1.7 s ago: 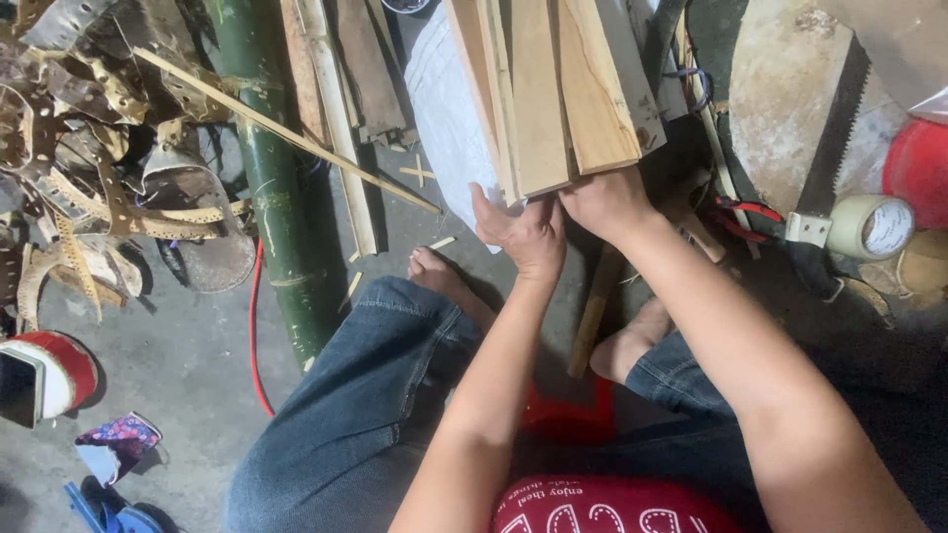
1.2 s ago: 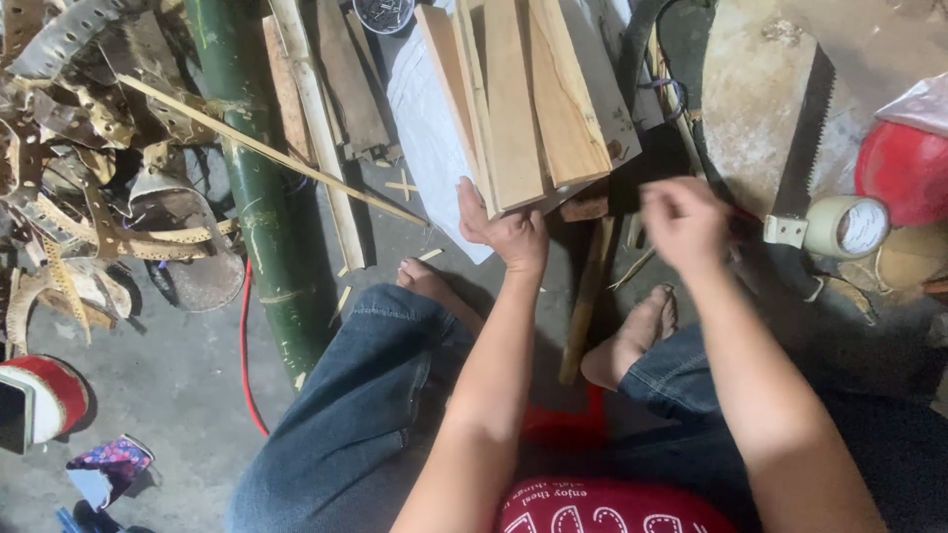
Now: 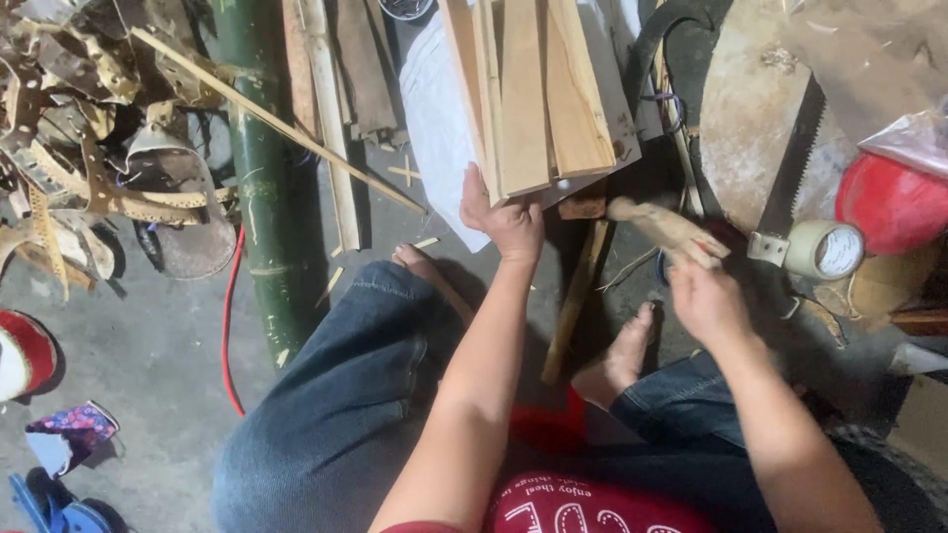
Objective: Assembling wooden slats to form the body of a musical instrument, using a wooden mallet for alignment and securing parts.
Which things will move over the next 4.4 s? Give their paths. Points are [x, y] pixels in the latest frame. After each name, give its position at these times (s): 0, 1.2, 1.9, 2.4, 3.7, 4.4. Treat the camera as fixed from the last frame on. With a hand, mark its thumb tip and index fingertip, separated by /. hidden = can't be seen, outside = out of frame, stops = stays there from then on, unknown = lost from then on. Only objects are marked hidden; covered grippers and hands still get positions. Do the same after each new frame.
wooden slat assembly: [536, 92] [539, 81] [540, 77] [541, 71] [548, 69] [550, 71]
claw hammer: [670, 232] [600, 212] [594, 208] [626, 216] [597, 202] [601, 199]
left hand: [536, 176]/[524, 176] [543, 172]/[504, 162] [544, 171]/[502, 159] [547, 169]/[515, 160] [545, 174]/[543, 170] [545, 175]/[543, 171]
right hand: [667, 272]/[673, 270] [599, 239]/[618, 248] [592, 235]/[614, 243] [631, 258]/[635, 241] [593, 235]/[615, 242] [594, 233]/[615, 234]

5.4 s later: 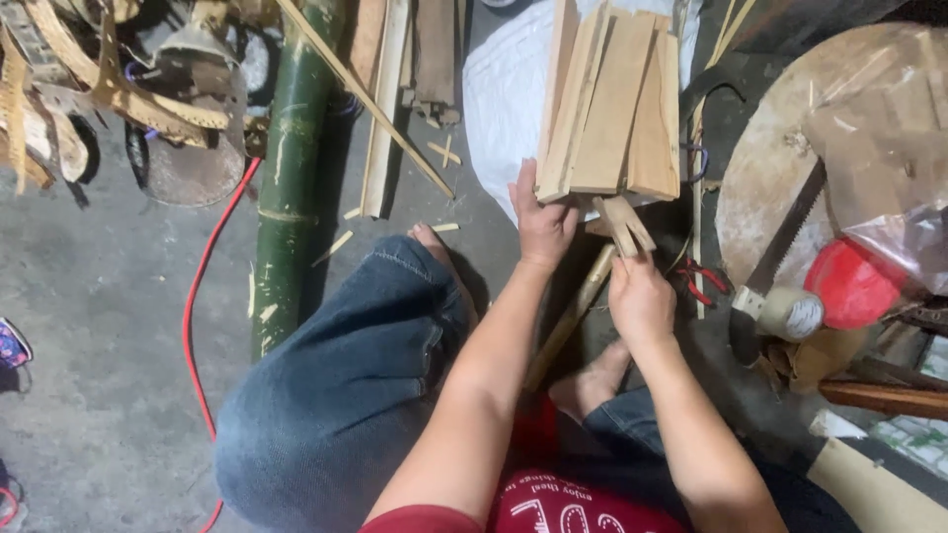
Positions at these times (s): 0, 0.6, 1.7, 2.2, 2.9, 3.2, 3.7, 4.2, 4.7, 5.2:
right hand: [613, 260]/[625, 269] [614, 267]/[626, 284] [618, 268]/[629, 284] [618, 269]/[631, 289] [617, 268]/[626, 282] [619, 265]/[626, 277] [613, 268]/[631, 288] [616, 268]/[623, 276] [619, 267]/[633, 279] [609, 264]/[624, 277]

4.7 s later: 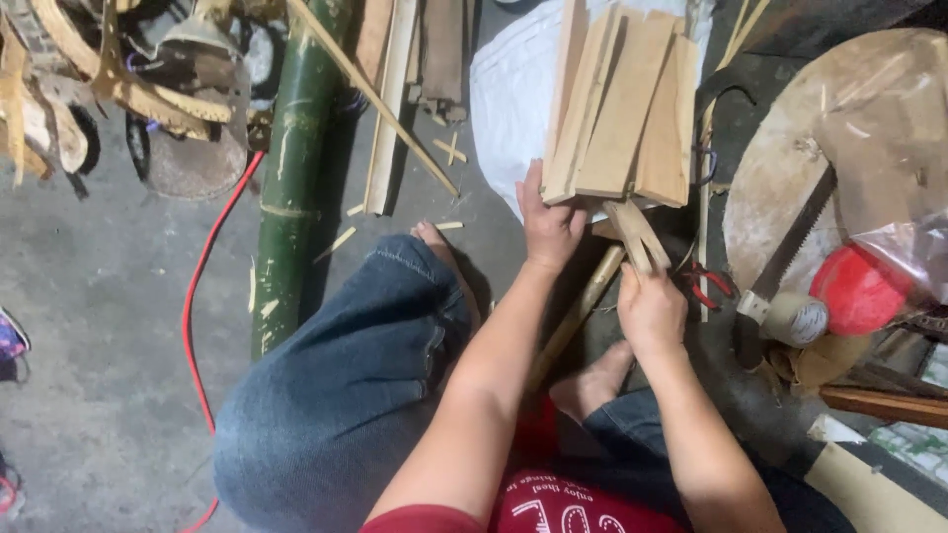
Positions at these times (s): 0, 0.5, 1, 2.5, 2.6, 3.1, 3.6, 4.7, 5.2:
claw hammer: [637, 237] [628, 238] [635, 238] [634, 234] [629, 234] [631, 243] [629, 239] [649, 278] [653, 284]
left hand: [580, 198]/[579, 192] [584, 200]/[580, 190] [581, 203]/[579, 194] [581, 197]/[578, 186] [580, 199]/[578, 189] [577, 199]/[575, 190] [576, 198]/[573, 188] [550, 197]/[530, 160] [543, 207]/[524, 154]
right hand: [625, 267]/[638, 280] [615, 265]/[630, 278] [619, 267]/[630, 277] [622, 263]/[626, 267] [616, 264]/[623, 269] [620, 269]/[630, 277] [615, 266]/[623, 270] [647, 316]/[661, 312] [642, 221]/[665, 158]

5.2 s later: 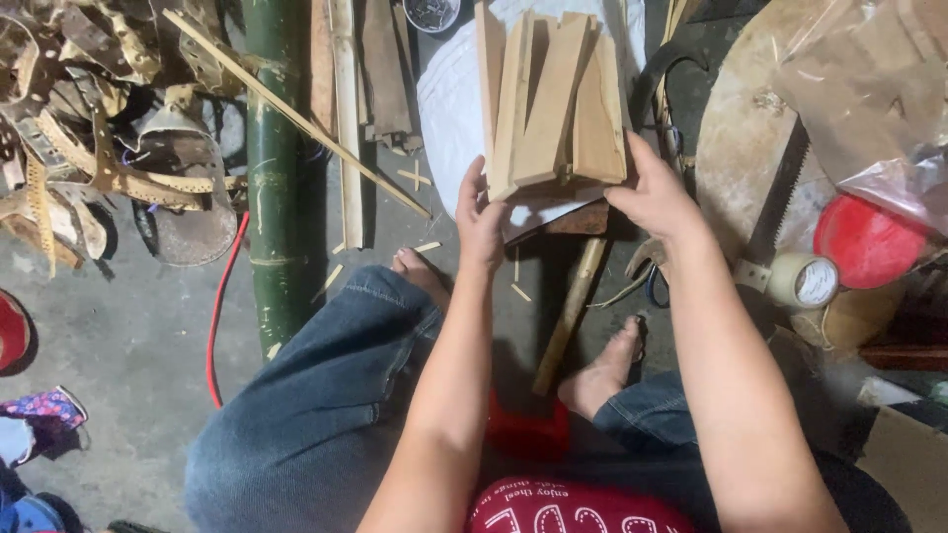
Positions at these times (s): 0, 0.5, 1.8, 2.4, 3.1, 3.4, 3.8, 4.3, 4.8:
left hand: [508, 207]/[480, 161] [493, 141]/[487, 136] [496, 136]/[487, 139] [505, 139]/[476, 121] [493, 223]/[489, 164] [510, 209]/[486, 154] [498, 171]/[476, 129] [493, 164]/[480, 118] [514, 170]/[503, 122]
right hand: [608, 197]/[615, 130] [629, 109]/[607, 112] [605, 107]/[579, 113] [599, 116]/[577, 118] [601, 213]/[604, 155] [578, 170]/[582, 144] [577, 163]/[579, 137] [571, 178]/[565, 150] [631, 155]/[619, 154]

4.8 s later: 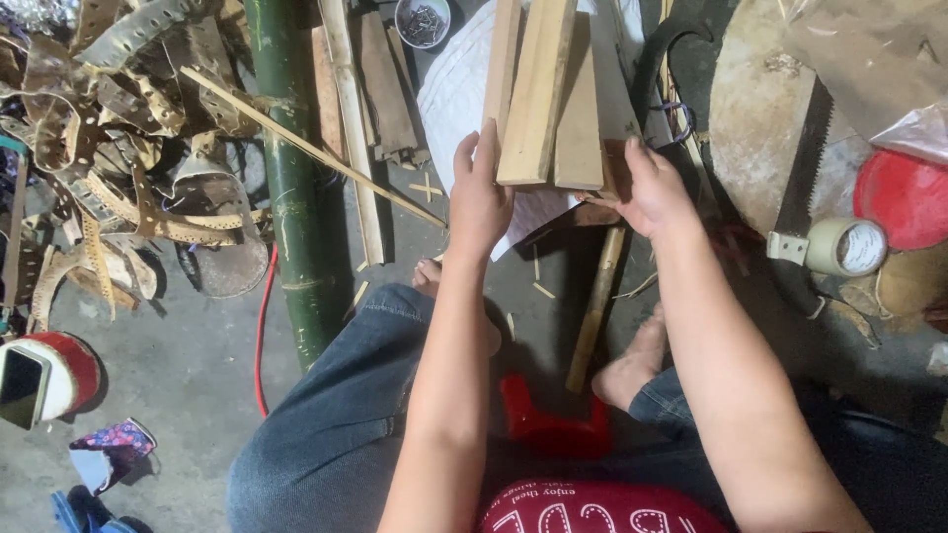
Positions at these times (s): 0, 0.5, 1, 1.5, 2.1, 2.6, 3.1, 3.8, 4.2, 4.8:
wooden slat assembly: [551, 101] [553, 103] [551, 99] [550, 94] [554, 87] [553, 99] [552, 101] [555, 66] [530, 90] [572, 86]
left hand: [506, 171]/[488, 125] [515, 172]/[494, 125] [514, 177]/[494, 123] [516, 180]/[493, 125] [400, 109]/[398, 104] [419, 19]/[420, 14] [418, 11]/[413, 2] [488, 134]/[491, 114] [499, 163]/[505, 164] [558, 197]/[558, 188]
right hand: [631, 134]/[624, 134] [609, 126]/[607, 133] [626, 122]/[612, 129] [594, 167]/[612, 114] [597, 167]/[616, 113] [596, 172]/[618, 118] [594, 177]/[615, 124] [599, 150]/[614, 92] [617, 163]/[610, 101] [569, 188]/[567, 176]

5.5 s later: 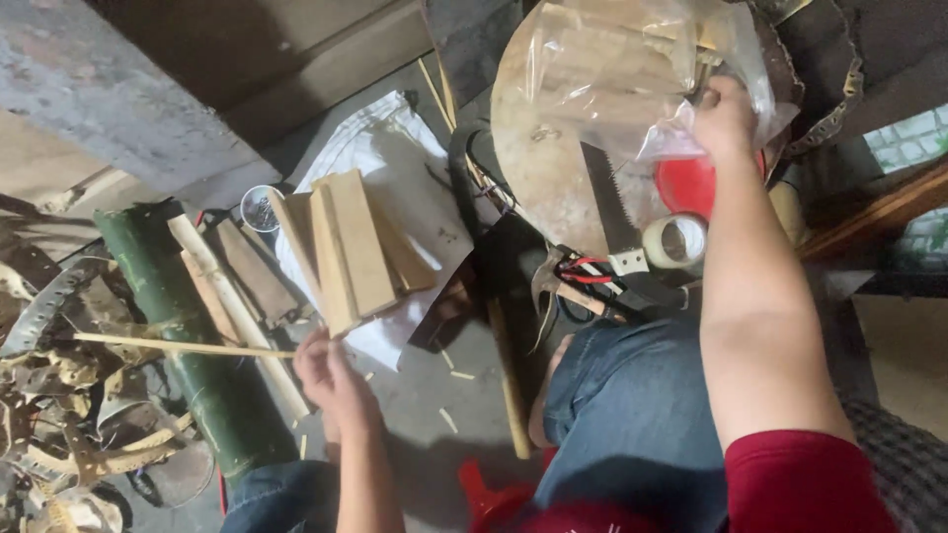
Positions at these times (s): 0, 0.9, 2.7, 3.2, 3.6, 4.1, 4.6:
clear plastic bag of slats: [644, 74] [628, 60] [638, 27] [656, 50] [595, 100] stops
single wooden slat: hidden hidden hidden [724, 76] [624, 159] [496, 264] [479, 266]
left hand: [335, 348]/[339, 353] [315, 347]/[316, 339] [332, 325]/[336, 322] [333, 345]/[334, 339] [312, 338]/[314, 343] [314, 333]/[278, 328] [348, 336]/[309, 309]
right hand: [710, 96]/[710, 84] [633, 111]/[627, 94] [769, 29]/[786, 1] [737, 121]/[766, 123] unknown

